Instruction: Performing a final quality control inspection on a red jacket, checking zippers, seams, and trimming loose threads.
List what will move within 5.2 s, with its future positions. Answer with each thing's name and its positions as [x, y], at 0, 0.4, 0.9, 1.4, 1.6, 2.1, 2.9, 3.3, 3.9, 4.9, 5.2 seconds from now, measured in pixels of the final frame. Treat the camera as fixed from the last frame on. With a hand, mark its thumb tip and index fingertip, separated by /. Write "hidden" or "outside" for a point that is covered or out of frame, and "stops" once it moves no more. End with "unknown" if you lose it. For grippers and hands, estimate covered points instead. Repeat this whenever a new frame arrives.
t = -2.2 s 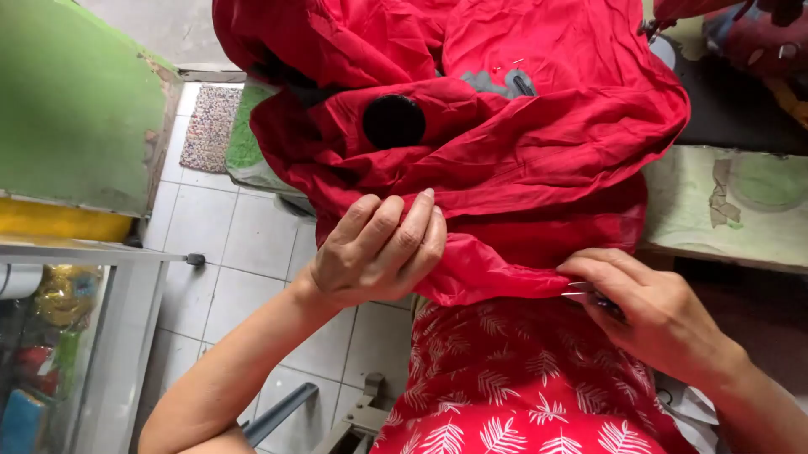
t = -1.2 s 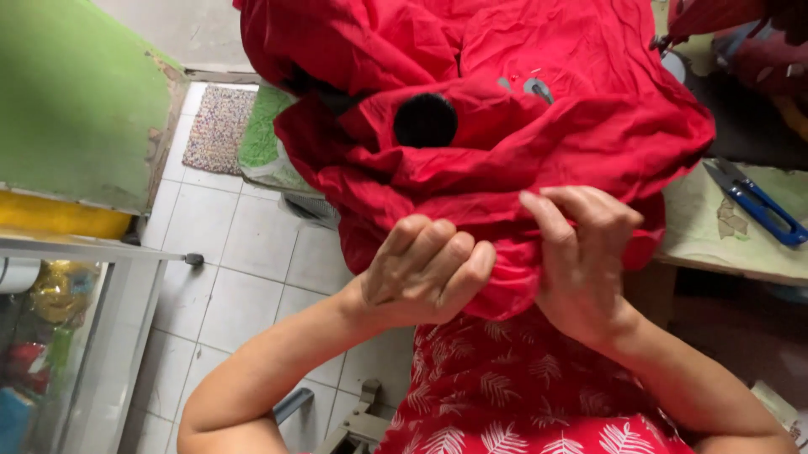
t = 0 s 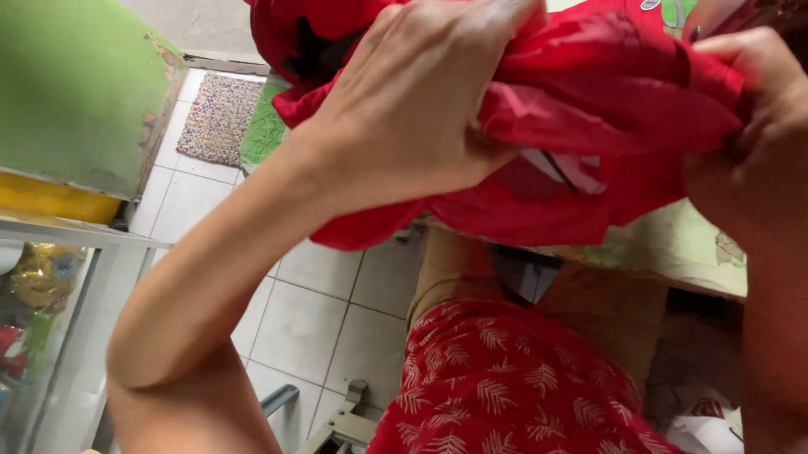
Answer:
red jacket with grey panels: [518, 107] [516, 101] [514, 93] [519, 82] [527, 79] [516, 93] [486, 100] [459, 108] [458, 126] [458, 119] [460, 127]
left hand: [499, 125]/[504, 69] [526, 93]/[505, 41] [522, 40]/outside outside outside [468, 7]/outside [441, 89]/[451, 102] [368, 146]/[389, 148] [451, 220]/[447, 230] [523, 201]/[506, 226] [522, 204]/[512, 220]
right hand: [692, 120]/[680, 67] [635, 94]/[669, 18] [643, 121]/[652, 52] [650, 135]/outside [628, 172]/[603, 158] [622, 204]/[596, 214] [682, 189]/[698, 141] [595, 182]/[596, 110] [628, 163]/[620, 138] [497, 272]/[567, 196] [545, 298]/[570, 229]

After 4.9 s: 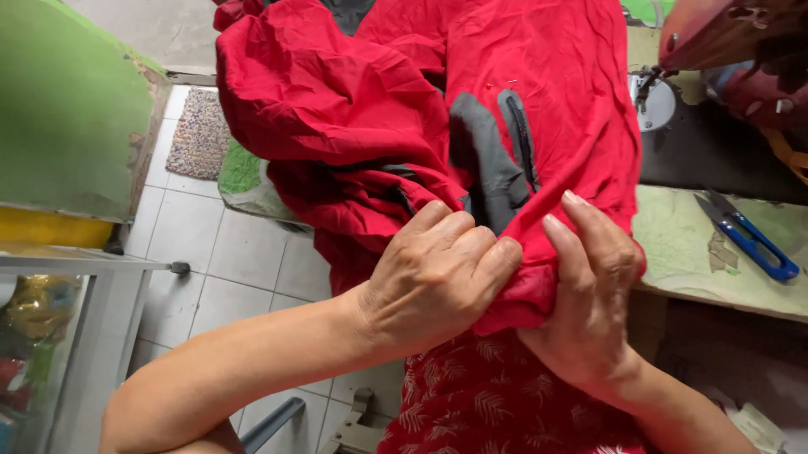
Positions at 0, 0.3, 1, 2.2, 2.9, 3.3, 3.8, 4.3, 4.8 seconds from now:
red jacket with grey panels: [436, 151] [438, 160] [459, 151] [464, 138] [472, 131] [445, 130] [437, 111] [411, 117] [401, 113]
left hand: [508, 239]/[493, 263] [507, 244]/[499, 256] [570, 194]/[555, 203] [479, 171]/[494, 135] [452, 161]/[455, 148] [448, 120]/[487, 84] [433, 98]/[428, 63] [425, 115]/[425, 111] [388, 89]/[391, 66]
right hand: [488, 305]/[555, 225] [539, 335]/[560, 261] [547, 260]/[635, 210] [620, 172]/[653, 139] [629, 107]/[637, 117] [548, 217]/[554, 194] [604, 113]/[590, 94] [567, 124]/[559, 101] [532, 153]/[524, 121]

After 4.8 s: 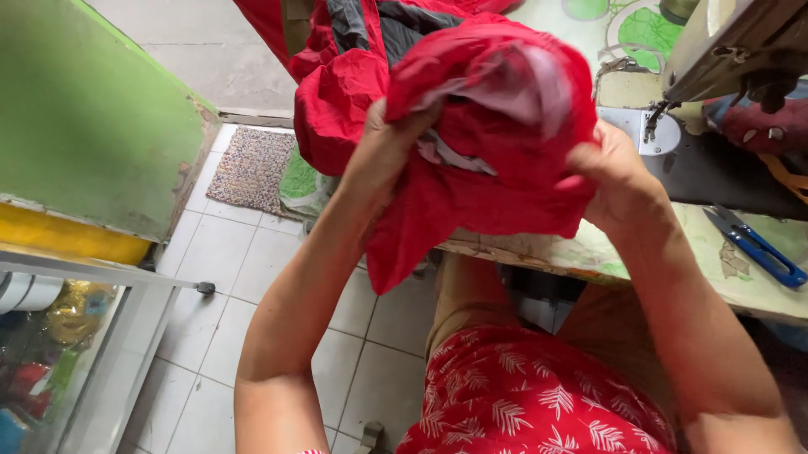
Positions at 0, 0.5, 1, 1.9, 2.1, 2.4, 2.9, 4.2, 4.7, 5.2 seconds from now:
red jacket with grey panels: [448, 126] [460, 128] [466, 137] [468, 145] [474, 151] [450, 157] [467, 178] [497, 198] [479, 177] [486, 172]
left hand: [441, 106]/[444, 90] [464, 135]/[454, 131] [464, 137]/[463, 128] [486, 245]/[481, 263] [484, 237]/[484, 252] [493, 236]/[504, 243] [486, 267]/[490, 259] [456, 243]/[466, 242] [463, 230]/[473, 233] [452, 214]/[463, 210]
right hand: [554, 161]/[547, 138] [563, 148]/[552, 140] [600, 162]/[588, 137] [585, 144]/[575, 129] [636, 188]/[607, 138] [552, 231]/[544, 196] [606, 151]/[587, 131] [700, 176]/[710, 172] [601, 252]/[592, 208] [719, 169]/[696, 132]

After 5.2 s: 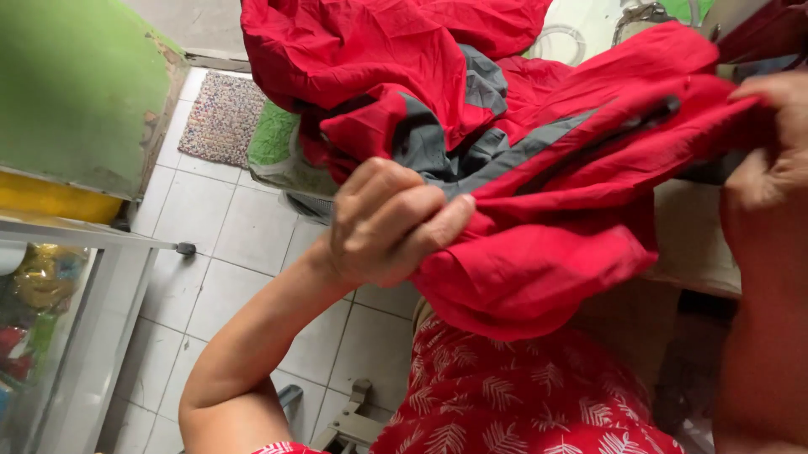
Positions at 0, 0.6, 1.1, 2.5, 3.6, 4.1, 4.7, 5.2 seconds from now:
red jacket with grey panels: [492, 151] [517, 169] [536, 161] [563, 129] [558, 110] [552, 120] [557, 121] [556, 126]
left hand: [455, 211]/[467, 206] [506, 239]/[512, 246] [571, 242]/[570, 241] [577, 174]/[559, 136] [630, 81]/[662, 34] [615, 98]/[631, 82] [609, 128]/[629, 98] [626, 151]/[616, 133]
right hand: [753, 153]/[735, 109] [488, 352]/[573, 298] [609, 323]/[653, 288] [704, 178]/[741, 94] [670, 214]/outside [721, 151]/[802, 85] [737, 149]/[767, 101] [749, 153]/[765, 112]

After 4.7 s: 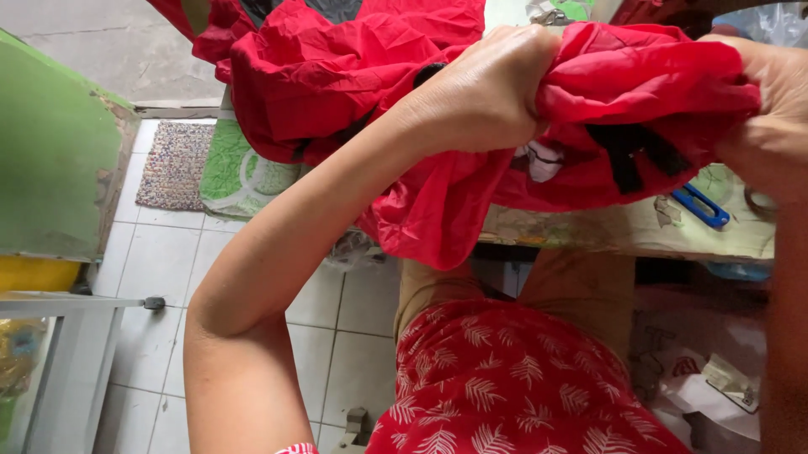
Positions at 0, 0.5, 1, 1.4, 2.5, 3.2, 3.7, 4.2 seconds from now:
red jacket with grey panels: [480, 120] [481, 124] [449, 109] [430, 103] [405, 75] [436, 77] [417, 99] [397, 99]
left hand: [523, 119]/[531, 90] [545, 138]/[532, 123] [478, 96]/[482, 61] [434, 142]/outside [522, 120]/[489, 75] [342, 35]/outside [367, 73]/[376, 66] [395, 76]/[382, 57]
right hand: [636, 123]/[651, 79] [647, 124]/[651, 88] [563, 89]/[578, 91] [507, 25]/[539, 28] unknown

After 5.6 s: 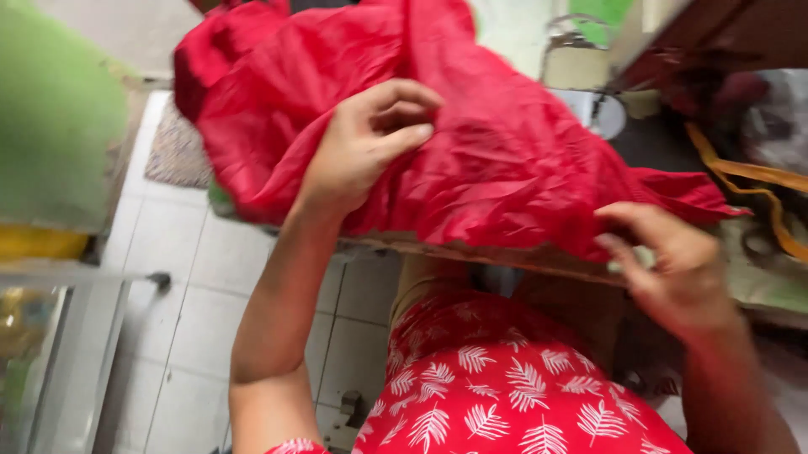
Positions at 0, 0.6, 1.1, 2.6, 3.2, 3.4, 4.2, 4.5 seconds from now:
red jacket with grey panels: [417, 132] [436, 111] [390, 112] [370, 116] [371, 119] [369, 119] [378, 126] [383, 129]
blue thread snips: hidden [675, 239] [790, 262] [451, 144] [445, 152] [472, 111] [475, 73] [481, 79]
left hand: [435, 132]/[442, 105] [432, 142]/[439, 119] [446, 154]/[451, 127] [442, 160]/[447, 123] [446, 165]/[453, 123] [445, 167]/[441, 120] [422, 150]/[407, 113] [451, 134]/[449, 129]
right hand: [605, 240]/[603, 213] [662, 249]/[692, 233] [790, 229]/[752, 226] [462, 158]/[460, 140] [461, 152]/[477, 158] [457, 144]/[455, 102] [458, 113]/[461, 98] [461, 114]/[464, 98]

